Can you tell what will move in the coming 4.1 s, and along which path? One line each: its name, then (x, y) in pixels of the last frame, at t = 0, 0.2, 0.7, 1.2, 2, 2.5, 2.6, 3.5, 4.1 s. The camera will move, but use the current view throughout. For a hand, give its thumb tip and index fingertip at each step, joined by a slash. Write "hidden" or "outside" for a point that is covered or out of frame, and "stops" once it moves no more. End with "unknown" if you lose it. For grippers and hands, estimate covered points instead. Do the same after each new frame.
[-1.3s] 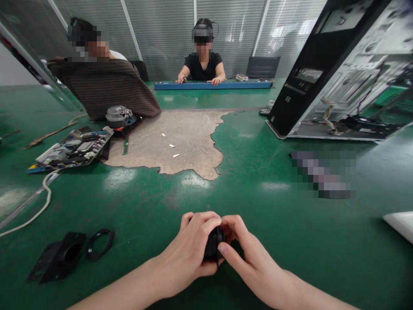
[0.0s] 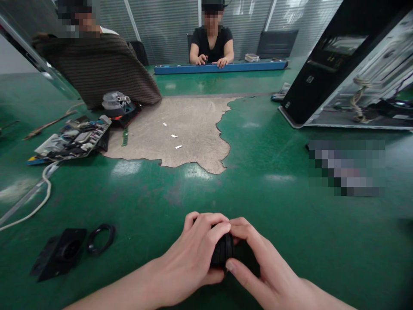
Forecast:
black plastic bracket with threaded ring: (222, 249) (221, 251) (221, 253) (221, 258) (217, 271) (218, 277) (218, 274) (216, 273) (215, 278)
left hand: (216, 260)/(233, 228) (217, 260)/(234, 227) (218, 262)/(234, 230) (223, 267)/(234, 239) (227, 279)/(234, 249) (229, 282)/(232, 251) (229, 283)/(232, 250) (228, 280)/(231, 249) (226, 286)/(230, 250)
right hand: (232, 261)/(224, 241) (234, 262)/(224, 243) (234, 267)/(224, 245) (235, 273)/(228, 257) (232, 286)/(231, 272) (233, 307)/(238, 283) (232, 291)/(237, 274) (230, 305)/(233, 278) outside/(231, 283)

